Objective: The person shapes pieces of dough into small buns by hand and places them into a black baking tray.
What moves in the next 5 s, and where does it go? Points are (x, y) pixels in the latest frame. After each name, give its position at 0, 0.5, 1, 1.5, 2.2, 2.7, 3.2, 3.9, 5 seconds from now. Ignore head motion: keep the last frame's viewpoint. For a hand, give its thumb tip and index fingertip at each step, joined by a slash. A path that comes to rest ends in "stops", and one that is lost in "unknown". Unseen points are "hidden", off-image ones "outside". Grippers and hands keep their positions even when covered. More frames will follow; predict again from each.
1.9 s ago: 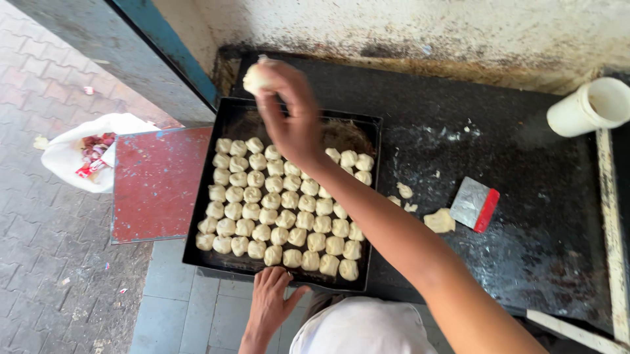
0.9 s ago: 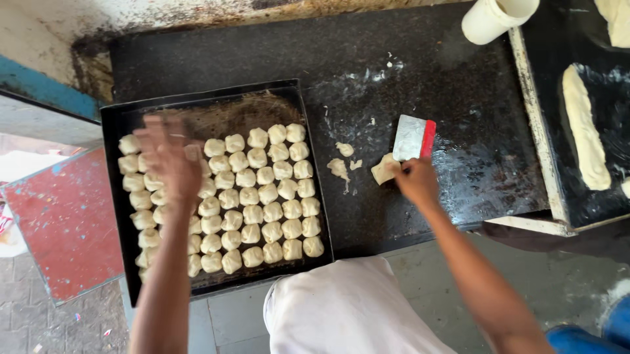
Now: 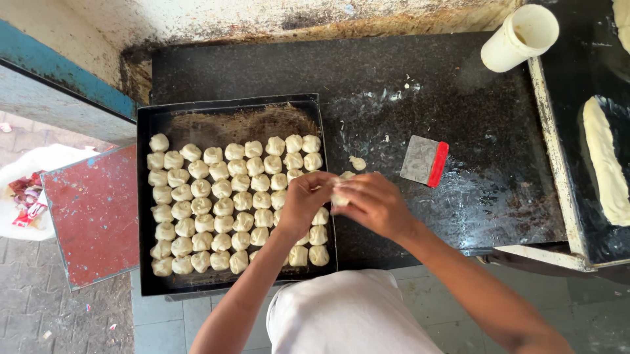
pale dough piece: (341, 192) (348, 185) (329, 171) (320, 181) (179, 127) (177, 138) stops
ragged dough piece: (351, 176) (351, 176) (351, 176) (351, 176) (351, 176) (357, 180) (366, 186) (305, 197) (290, 181)
left hand: (332, 186)/(337, 179) (342, 202)/(344, 183) (329, 178)/(326, 171) (313, 184)/(317, 171) (184, 131)/(184, 121) (326, 186)/(326, 177) (358, 187)/(364, 179) (302, 198)/(312, 182) (294, 187)/(288, 171)
right hand: (339, 208)/(338, 183) (352, 186)/(349, 169) (360, 208)/(369, 183) (328, 207)/(320, 195) (381, 180)/(376, 174) (370, 184)/(367, 172) (375, 189)/(377, 174) (315, 202)/(305, 186) (344, 206)/(345, 188)

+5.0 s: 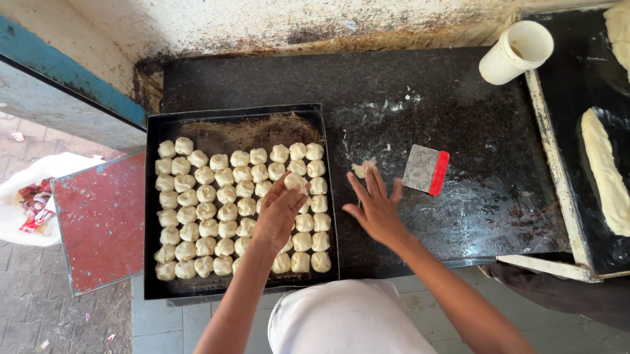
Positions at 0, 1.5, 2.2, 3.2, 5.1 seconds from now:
ragged dough piece: (294, 182) (203, 135) stops
tiny dough scrap: (360, 170) hidden (332, 200) (340, 197) (355, 216)
metal dough scraper with red handle: (426, 170) (426, 170) (514, 189) stops
left hand: (298, 189)/(292, 174) (325, 184)/(327, 168) (334, 206)/(333, 192) (338, 200)/(340, 190) (345, 218)/(358, 212)
right hand: (347, 207)/(347, 190) (343, 173)/(348, 150) (545, 164)/(540, 173) outside outside

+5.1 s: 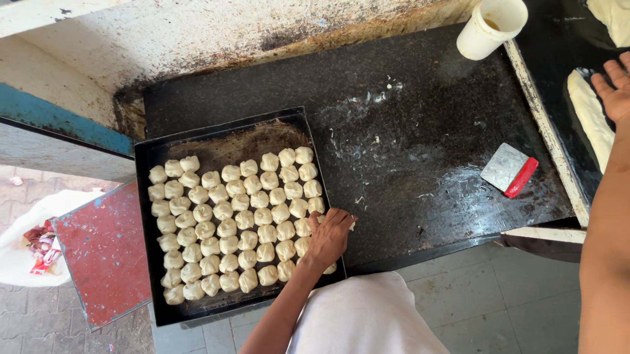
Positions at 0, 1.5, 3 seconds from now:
large slab of dough: (611, 19) (462, 97) (395, 119)
left hand: (342, 226)/(354, 219) (344, 229)/(351, 221) (344, 144)/(345, 132)
right hand: outside/(625, 14) (436, 125)/(446, 104) (370, 132)/(372, 111)

